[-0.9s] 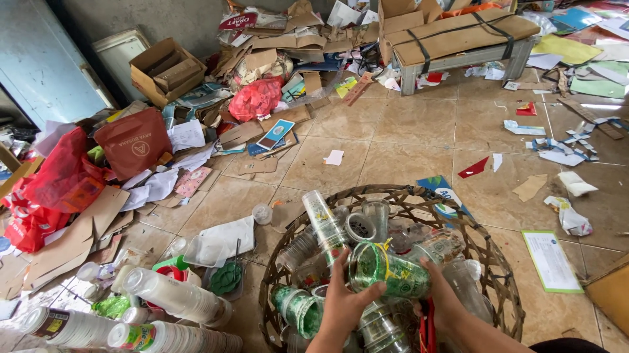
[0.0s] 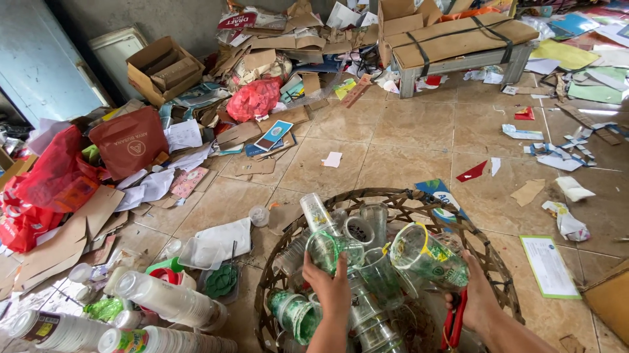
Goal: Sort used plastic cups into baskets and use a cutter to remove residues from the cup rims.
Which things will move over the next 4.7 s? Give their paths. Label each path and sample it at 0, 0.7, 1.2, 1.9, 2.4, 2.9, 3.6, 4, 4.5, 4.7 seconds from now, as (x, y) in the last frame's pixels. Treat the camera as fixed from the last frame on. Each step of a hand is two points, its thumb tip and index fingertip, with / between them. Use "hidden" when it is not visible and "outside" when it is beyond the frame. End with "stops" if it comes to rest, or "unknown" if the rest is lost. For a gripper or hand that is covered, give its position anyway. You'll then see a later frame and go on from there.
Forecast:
clear plastic cup with yellow rim residue: (429, 258) (428, 277) (392, 346) outside (395, 342) (393, 340) (398, 352) outside stops
clear plastic cup with green print: (335, 251) (350, 254) stops
red cutter: (454, 319) (449, 337) outside outside outside (431, 348) (435, 348) (423, 342) stops
left hand: (344, 255)/(309, 253) (437, 323)/(395, 253) outside/(369, 310) outside/(375, 320) outside/(374, 323) (413, 349)/(372, 321) (390, 330)/(385, 331) (392, 329)/(389, 328) (391, 328)/(390, 325) (385, 321)/(387, 324)
right hand: (466, 251)/(460, 263) (452, 268)/(433, 292) (459, 311)/(435, 309) outside/(422, 335) outside/(422, 323) (426, 352)/(418, 318) (426, 352)/(408, 326) (431, 349)/(409, 324) (433, 350)/(410, 328) outside/(405, 331)

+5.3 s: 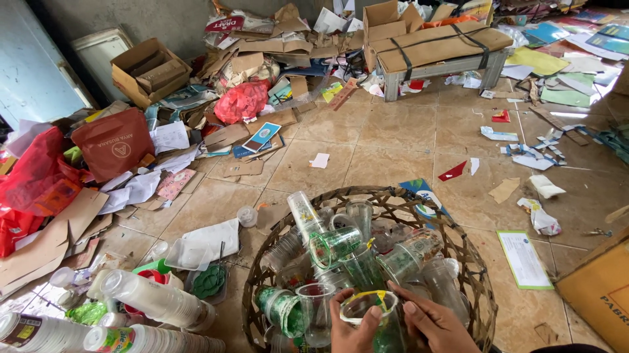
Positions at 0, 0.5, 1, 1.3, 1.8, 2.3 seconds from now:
left hand: (373, 310)/(353, 293) (366, 303)/(359, 292) (375, 313)/(352, 289) (378, 321)/(342, 289) (389, 328)/(345, 296) (387, 329)/(347, 303)
right hand: (409, 307)/(393, 288) (408, 325)/(385, 304) (412, 316)/(393, 294) (408, 326)/(393, 292) (408, 322)/(390, 295) (406, 318)/(386, 296)

